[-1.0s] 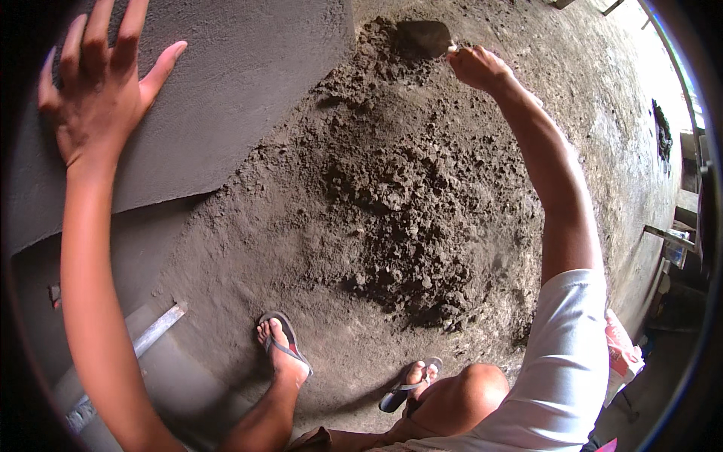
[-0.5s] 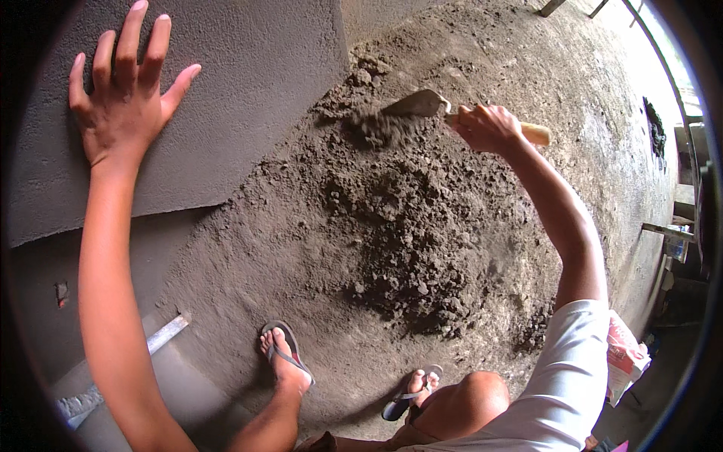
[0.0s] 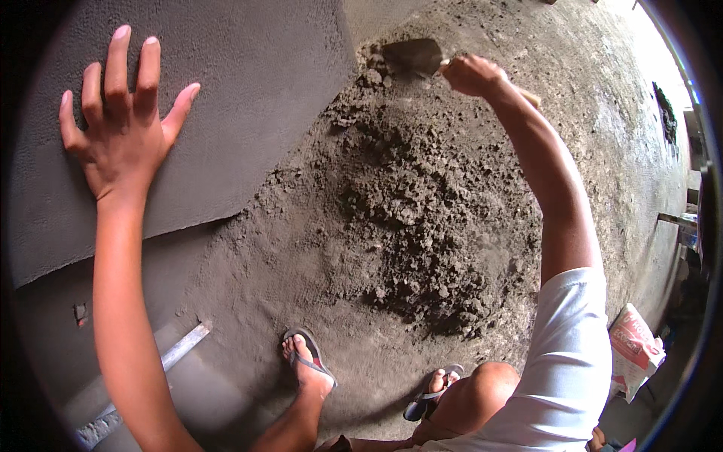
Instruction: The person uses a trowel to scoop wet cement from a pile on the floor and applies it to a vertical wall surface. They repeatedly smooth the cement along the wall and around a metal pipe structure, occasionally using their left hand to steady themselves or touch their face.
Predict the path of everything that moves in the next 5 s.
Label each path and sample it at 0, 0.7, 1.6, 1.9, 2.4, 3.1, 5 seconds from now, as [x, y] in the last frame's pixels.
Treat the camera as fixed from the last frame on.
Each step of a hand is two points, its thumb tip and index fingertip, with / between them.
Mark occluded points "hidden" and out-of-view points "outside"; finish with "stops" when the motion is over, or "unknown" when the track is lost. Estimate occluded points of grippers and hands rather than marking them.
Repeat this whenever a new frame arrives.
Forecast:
metal trowel with wooden handle: [432, 59] [441, 91] [397, 108] [388, 112] [434, 95] [445, 112] [607, 215]
left hand: [191, 91]/[161, 45] [189, 91]/[159, 46] [187, 94]/[154, 52] [182, 91]/[151, 49] [178, 94]/[150, 49] [184, 89]/[155, 43] [147, 78]/[124, 49]
right hand: [446, 69]/[457, 76] [452, 121]/[457, 128] [385, 159]/[393, 154] [363, 154]/[370, 147] [433, 125]/[430, 114] [463, 137]/[462, 130] [593, 225]/[595, 221]

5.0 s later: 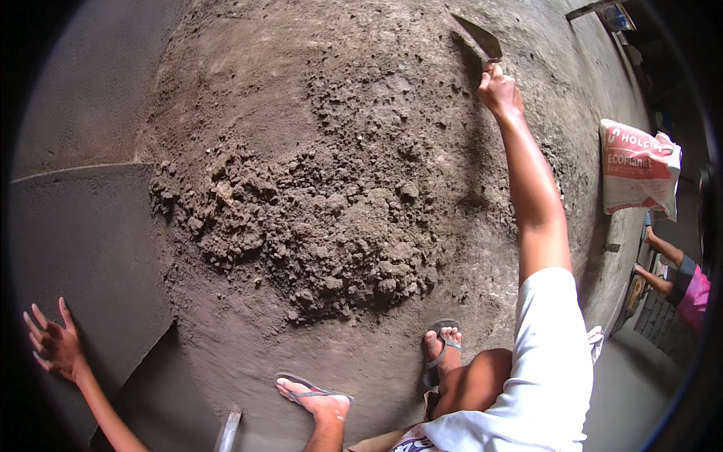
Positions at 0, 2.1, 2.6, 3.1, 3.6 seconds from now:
metal trowel with wooden handle: [489, 52] [164, 143] [227, 151] [193, 123] [207, 162]
left hand: [55, 303]/[35, 305] [62, 304]/[38, 299] [65, 292]/[38, 292] [66, 294]/[35, 293] [64, 287]/[37, 287]
right hand: [481, 74]/[483, 69] [186, 128]/[188, 127] [256, 144]/[259, 139] [215, 128]/[224, 122] [237, 163]/[236, 162]

